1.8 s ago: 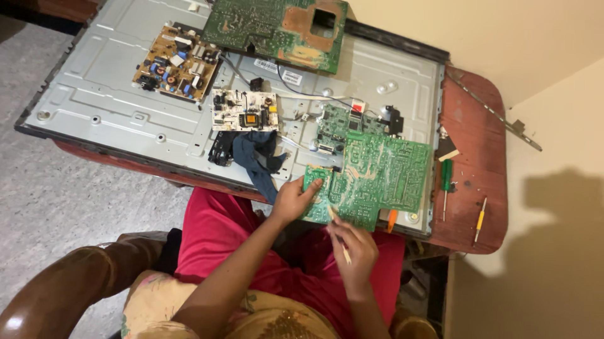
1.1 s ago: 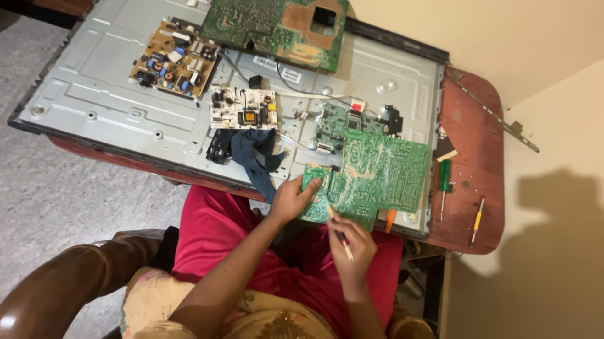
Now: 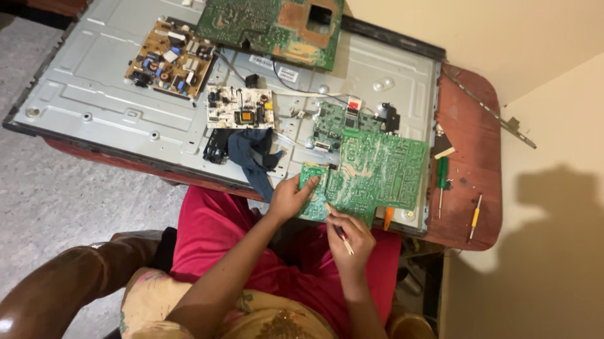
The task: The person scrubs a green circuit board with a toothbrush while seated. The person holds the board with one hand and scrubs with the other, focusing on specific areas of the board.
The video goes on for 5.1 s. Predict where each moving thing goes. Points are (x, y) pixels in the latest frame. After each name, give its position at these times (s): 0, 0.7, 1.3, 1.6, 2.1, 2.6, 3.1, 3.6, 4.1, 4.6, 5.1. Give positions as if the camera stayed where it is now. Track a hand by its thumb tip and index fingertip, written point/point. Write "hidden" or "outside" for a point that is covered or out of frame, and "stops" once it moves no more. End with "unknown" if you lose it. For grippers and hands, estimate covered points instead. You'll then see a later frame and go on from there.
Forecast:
orange toothbrush: (388, 217) (388, 217) (388, 217) (388, 217) (388, 217) (388, 217) (440, 223) (370, 224) (401, 218) (355, 231) (335, 236)
thin metal scraping tool: (340, 232) (342, 232) (343, 238) (341, 230) (370, 233) (409, 231) hidden hidden hidden hidden hidden
right hand: (331, 223)/(333, 220) (331, 223)/(334, 220) (331, 223)/(335, 221) (330, 218)/(334, 216) (351, 209)/(351, 205) (401, 226)/(406, 218) (437, 249)/(442, 246) (380, 246)/(377, 240) (401, 242)/(405, 240) (367, 249)/(367, 243) (350, 249)/(355, 240)

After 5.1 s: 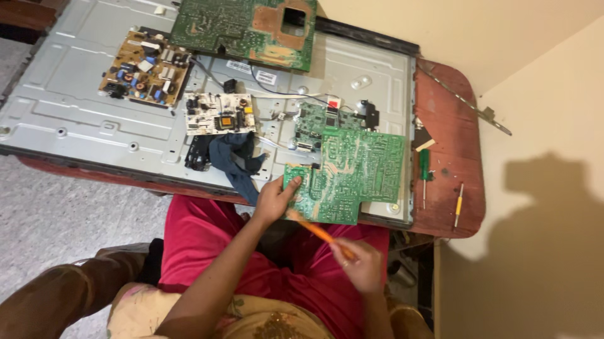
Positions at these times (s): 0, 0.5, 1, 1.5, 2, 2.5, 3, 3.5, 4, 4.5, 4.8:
orange toothbrush: (321, 234) (370, 221) (334, 238) (406, 194) (382, 211) stops
right hand: (338, 245)/(343, 237) (375, 242)/(379, 236) (347, 249)/(350, 243) (407, 215)/(412, 211) (430, 225)/(429, 212) (319, 225)/(316, 216) (305, 230)/(306, 217) (312, 227)/(312, 216) (310, 225)/(309, 214) stops

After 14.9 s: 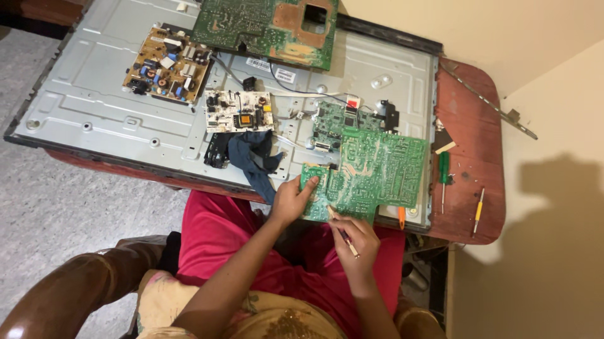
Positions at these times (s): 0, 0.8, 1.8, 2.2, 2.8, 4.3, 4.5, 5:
orange toothbrush: (401, 216) (401, 216) (401, 216) (401, 216) (428, 207) (356, 219) (348, 225) (363, 224)
thin metal scraping tool: (343, 234) (344, 233) (346, 237) (445, 229) hidden hidden hidden hidden
right hand: (330, 220)/(333, 216) (330, 217)/(333, 214) (332, 221)/(335, 219) (440, 228)/(436, 215) (427, 227)/(433, 226) (376, 232)/(371, 227) (368, 236)/(365, 230) (378, 238)/(377, 231)

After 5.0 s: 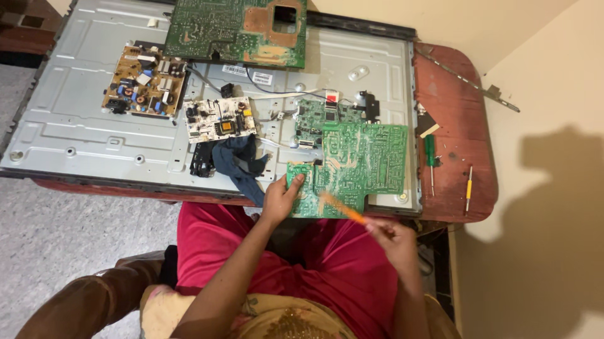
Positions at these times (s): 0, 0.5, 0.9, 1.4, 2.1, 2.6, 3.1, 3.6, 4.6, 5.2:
orange toothbrush: (352, 214) (412, 187) (385, 202) stops
thin metal scraping tool: hidden hidden hidden (350, 212) (340, 226) (349, 221) (341, 216) (344, 213) (329, 226) (332, 227)
right hand: (369, 227)/(368, 220) (419, 198)/(422, 191) (429, 201)/(415, 201) (333, 210)/(338, 207) (326, 214)/(329, 209) (332, 208)/(333, 205) (328, 205)/(328, 203) (327, 204)/(327, 201) (317, 216)/(316, 209) (316, 212)/(317, 205)

